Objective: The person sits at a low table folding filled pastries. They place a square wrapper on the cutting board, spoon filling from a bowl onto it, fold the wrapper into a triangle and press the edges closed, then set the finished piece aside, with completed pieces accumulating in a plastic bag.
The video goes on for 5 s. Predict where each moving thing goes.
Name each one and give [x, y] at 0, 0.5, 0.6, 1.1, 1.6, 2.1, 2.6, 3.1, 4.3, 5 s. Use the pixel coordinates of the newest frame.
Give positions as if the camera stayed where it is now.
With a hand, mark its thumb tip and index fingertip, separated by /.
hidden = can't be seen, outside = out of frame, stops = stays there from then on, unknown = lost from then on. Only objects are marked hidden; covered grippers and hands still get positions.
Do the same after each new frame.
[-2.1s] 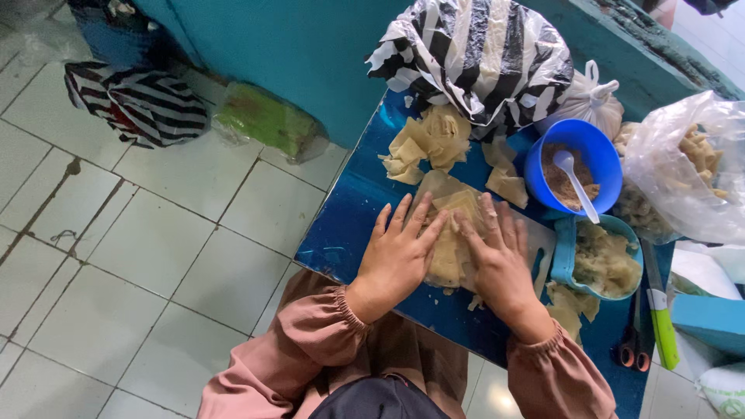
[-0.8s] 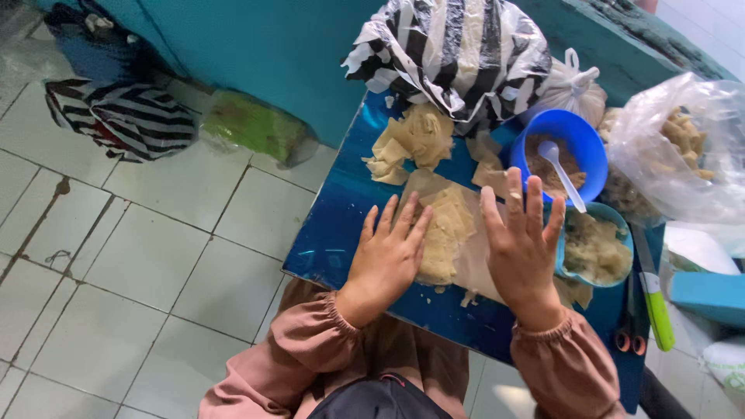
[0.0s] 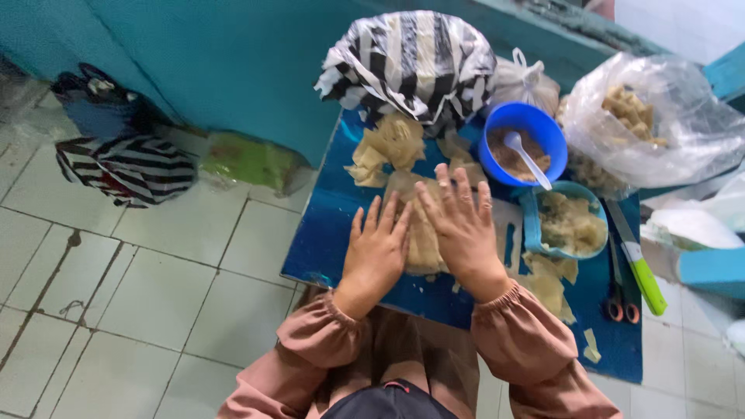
white plastic spoon: [527, 159] [527, 159] [527, 159] [527, 159] [527, 159] [527, 159] [527, 159] [517, 160] [532, 144] [540, 159]
thin pastry wrapper: hidden hidden hidden [421, 251] [411, 245] [488, 235] [451, 248] [458, 255] [469, 262] [467, 261]
left hand: [406, 236]/[409, 204] [409, 234]/[410, 202] [407, 233]/[409, 201] [407, 230]/[406, 199] [395, 227]/[393, 200] [394, 228]/[391, 224] [426, 241]/[424, 229] [439, 257]/[438, 247] [445, 271]/[452, 258] [443, 271]/[450, 255]
right hand: [449, 219]/[427, 185] [514, 234]/[506, 200] [539, 251]/[542, 214] [438, 273]/[430, 254] [430, 258]/[425, 250] [509, 234]/[502, 225] [478, 284]/[465, 265] [518, 189]/[532, 170] [537, 140]/[537, 138] [570, 146]/[555, 153]

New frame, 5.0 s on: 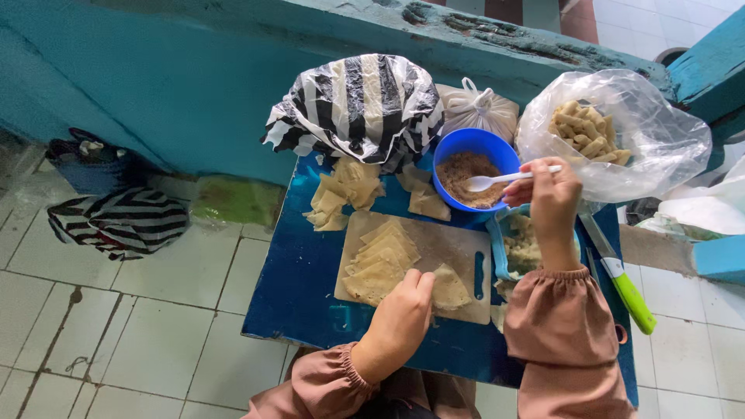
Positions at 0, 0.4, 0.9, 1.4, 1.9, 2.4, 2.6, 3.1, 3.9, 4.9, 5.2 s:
white plastic spoon: [510, 177] [501, 184] [523, 201] [473, 309] [501, 260] [491, 183] stops
left hand: [425, 301]/[430, 284] [423, 297]/[427, 280] [421, 298]/[426, 276] [423, 296]/[427, 273] [431, 297]/[437, 260] [434, 306]/[440, 293] [433, 309]/[437, 300] [437, 306]/[445, 289] [429, 292]/[431, 287] [427, 310]/[433, 282] [435, 288]/[441, 255]
right hand: [538, 160]/[525, 168] [527, 167]/[515, 174] [563, 193]/[547, 197] [496, 329]/[490, 315] [507, 287]/[511, 281] [477, 278]/[486, 279] [463, 303]/[472, 301] [454, 295]/[458, 287] [450, 302]/[452, 292] [450, 306]/[449, 288] [451, 295]/[454, 265]

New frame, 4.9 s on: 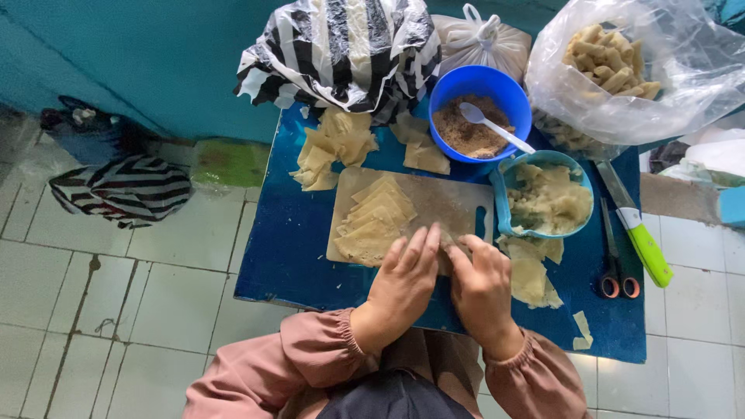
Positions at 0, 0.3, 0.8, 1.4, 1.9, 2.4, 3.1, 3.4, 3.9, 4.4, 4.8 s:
white plastic spoon: [495, 127] [495, 127] [495, 127] [495, 127] [495, 127] [494, 119] [514, 116] [503, 121] [509, 135] [536, 137] [488, 247]
thin pastry wrapper: [443, 248] [452, 234] hidden hidden hidden hidden hidden hidden hidden hidden hidden
thin pastry wrapper: hidden hidden hidden [387, 242] [443, 244] [443, 244] [454, 240] [450, 240] [440, 239] stops
left hand: [429, 268]/[435, 239] [438, 245]/[444, 210] [358, 222]/[352, 203] [372, 220]/[364, 216] [359, 226]/[361, 216] [377, 240]/[383, 223] [435, 242]/[434, 232] [423, 246]/[426, 234] [420, 236]/[420, 229] [424, 239]/[422, 231] [422, 243]/[422, 223]
right hand: [453, 263]/[451, 244] [454, 251]/[458, 220] [611, 146]/[615, 128] [425, 277]/[415, 260] [500, 256]/[490, 233] [509, 123]/[515, 117] [533, 101]/[522, 106] [538, 102]/[522, 109] [544, 119]/[529, 125] [586, 127]/[564, 130] [533, 249]/[513, 240]

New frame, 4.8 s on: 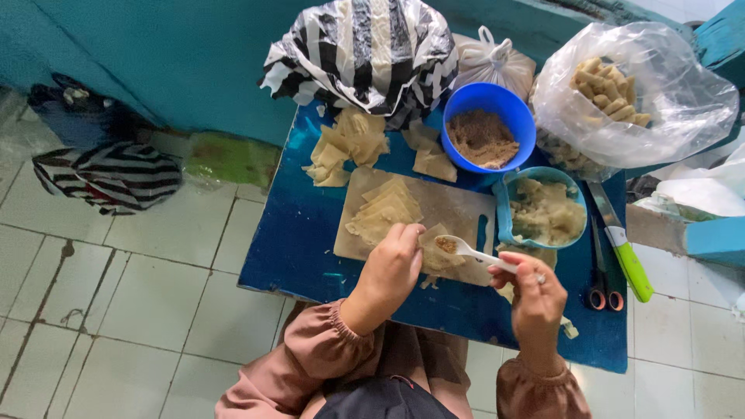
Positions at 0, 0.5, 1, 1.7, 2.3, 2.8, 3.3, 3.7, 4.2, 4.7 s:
white plastic spoon: [483, 257] [460, 272] [506, 126] [505, 142] stops
left hand: [421, 250]/[422, 230] [424, 252]/[425, 229] [429, 254]/[432, 238] [435, 261]/[434, 252] [431, 276]/[429, 267] [430, 251]/[430, 248] [428, 250]/[431, 243] [425, 250]/[429, 243] [422, 247]/[418, 245] [349, 241]/[349, 229]
right hand: [526, 262]/[507, 253] [482, 303]/[477, 292] [525, 142]/[527, 125] [469, 250]/[470, 240] [453, 277]/[448, 263] [444, 259]/[447, 255] [446, 254]/[450, 250] [445, 257]/[448, 247] [437, 264]/[439, 252] [447, 265]/[439, 244]

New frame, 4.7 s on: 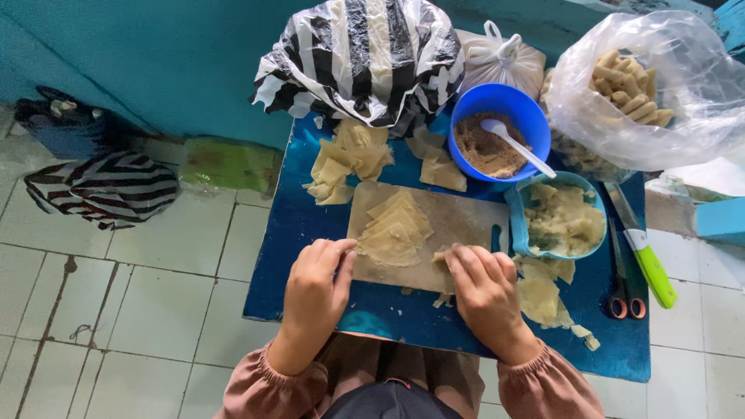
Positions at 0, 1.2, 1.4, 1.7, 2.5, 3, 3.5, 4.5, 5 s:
white plastic spoon: [517, 145] [517, 145] [517, 145] [517, 145] [506, 131] [520, 136] [504, 263] [512, 155] [503, 145]
thin pastry wrapper: hidden [403, 236] [438, 255] [457, 261] [464, 261] [449, 264] [446, 265] [452, 265] [446, 271]
left hand: [355, 255]/[354, 242] [382, 208]/[374, 207] [376, 213]/[373, 212] [403, 252]/[402, 240] [441, 272]/[440, 263] [425, 264]/[432, 251] [425, 266]/[427, 246] [441, 268]/[443, 251] [434, 278]/[432, 272]
right hand: [458, 271]/[449, 250] [430, 270]/[423, 256] [468, 281]/[462, 272] [496, 249]/[492, 237] [498, 123]/[500, 119] [539, 127]/[531, 129] [533, 260]/[521, 255] [521, 163]/[524, 160] [457, 271]/[465, 271]

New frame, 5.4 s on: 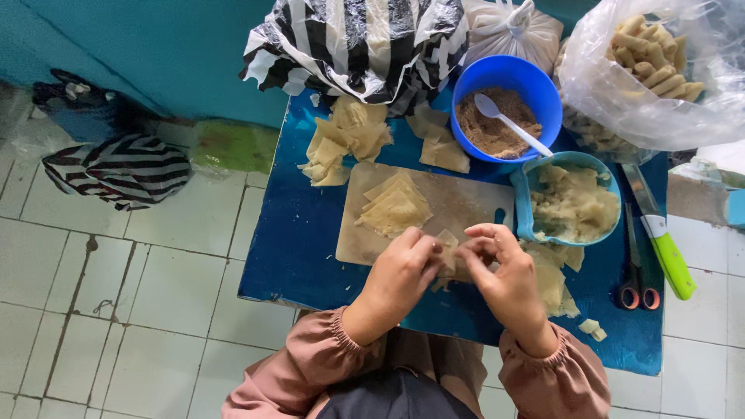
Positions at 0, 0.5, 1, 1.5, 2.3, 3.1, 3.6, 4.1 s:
thin pastry wrapper: [448, 251] [449, 250] [451, 249] [453, 249] [486, 191] hidden hidden hidden
thin pastry wrapper: hidden hidden hidden hidden hidden [406, 211] [450, 237] [456, 236]
left hand: [439, 264]/[438, 250] [442, 276]/[438, 265] [432, 255]/[434, 249] [433, 251]/[437, 243] [403, 202]/[409, 158] [393, 188]/[384, 185] [397, 204]/[394, 198] [435, 244]/[432, 234]
right hand: [466, 251]/[470, 236] [462, 279]/[459, 265] [453, 264]/[458, 255] [460, 260]/[462, 249] [508, 205]/[511, 197] [430, 236]/[418, 220] [501, 238]/[492, 222] [535, 125]/[540, 123]

